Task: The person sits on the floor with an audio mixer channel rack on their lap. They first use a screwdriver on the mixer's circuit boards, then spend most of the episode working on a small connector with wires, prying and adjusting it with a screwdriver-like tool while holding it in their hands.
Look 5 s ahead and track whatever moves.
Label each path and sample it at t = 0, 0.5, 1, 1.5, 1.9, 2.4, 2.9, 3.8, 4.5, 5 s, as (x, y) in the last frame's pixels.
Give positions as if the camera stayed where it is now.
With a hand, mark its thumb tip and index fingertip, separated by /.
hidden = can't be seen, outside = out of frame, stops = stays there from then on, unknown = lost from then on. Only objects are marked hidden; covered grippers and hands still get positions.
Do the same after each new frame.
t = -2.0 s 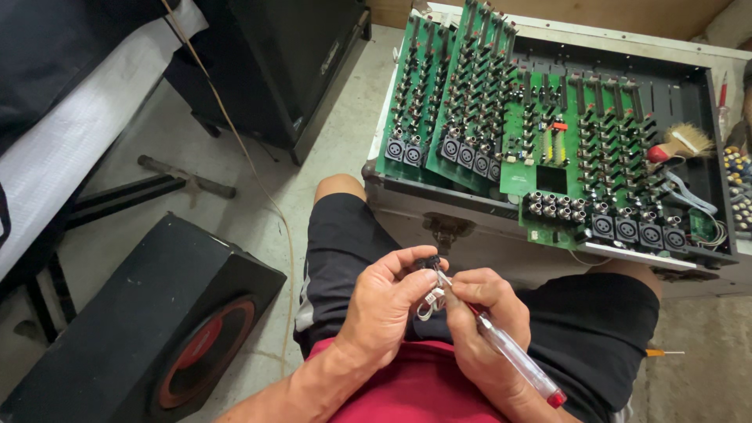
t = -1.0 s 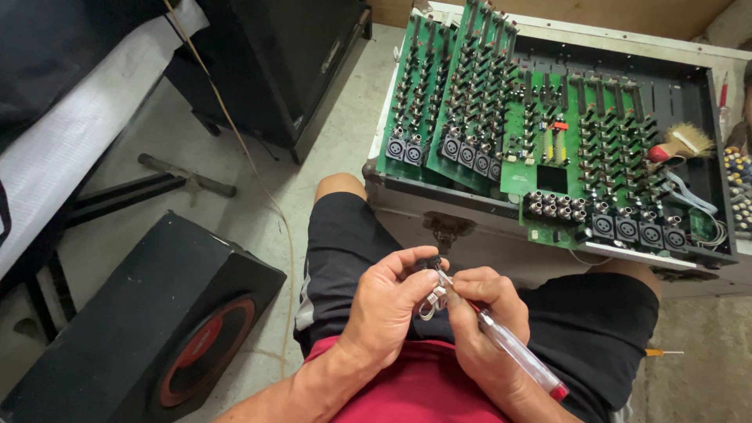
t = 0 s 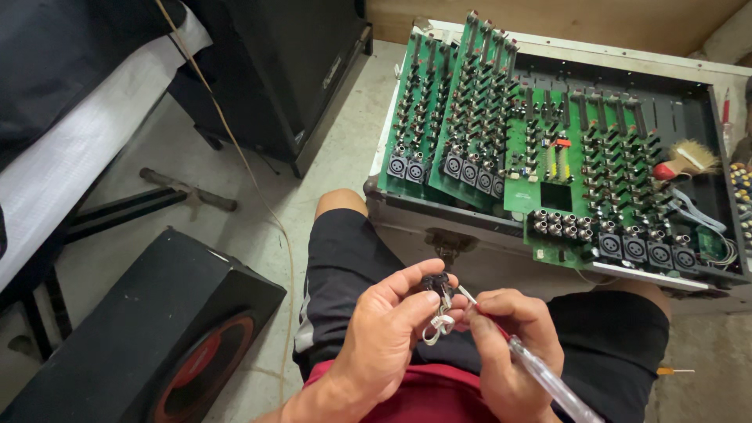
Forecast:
clear-handled screwdriver with red cap: (531, 362) (531, 370) (527, 370) (517, 362) (538, 349) (531, 351) (533, 346) (534, 343) (537, 340) (531, 347)
right hand: (477, 317)/(490, 306) (468, 320)/(481, 313) (464, 317)/(476, 311) (459, 317)/(469, 308) (478, 317)/(482, 310) (466, 316)/(472, 312) (472, 313)/(480, 307) stops

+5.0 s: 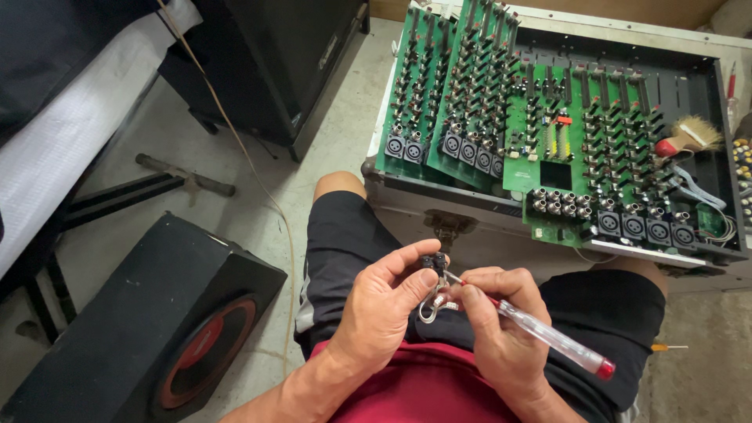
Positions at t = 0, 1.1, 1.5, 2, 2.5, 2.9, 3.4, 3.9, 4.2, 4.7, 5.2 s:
clear-handled screwdriver with red cap: (529, 323) (521, 332) (525, 329) (527, 329) (533, 326) (531, 335) (521, 337) (515, 332) (518, 327) (514, 321) (520, 327)

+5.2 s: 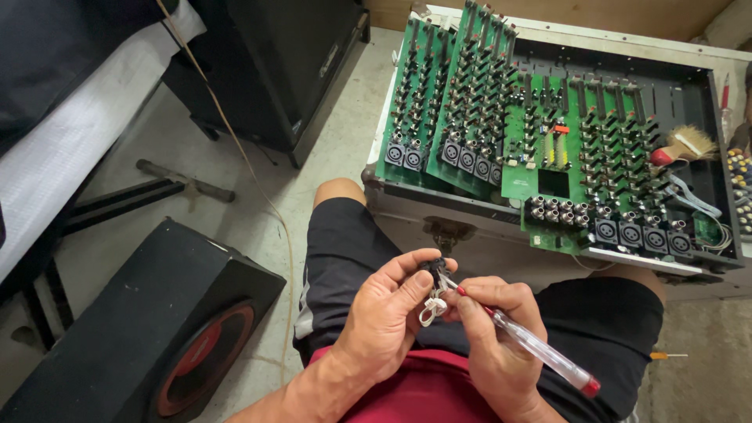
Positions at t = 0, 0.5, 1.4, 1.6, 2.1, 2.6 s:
clear-handled screwdriver with red cap: (519, 334) (533, 325) (523, 343) (523, 337) (507, 340) (494, 347)
right hand: (465, 301)/(471, 295) (476, 299)/(483, 290) (458, 302)/(470, 297) (465, 301)/(473, 293) (453, 300)/(460, 296) (444, 301)/(451, 294)

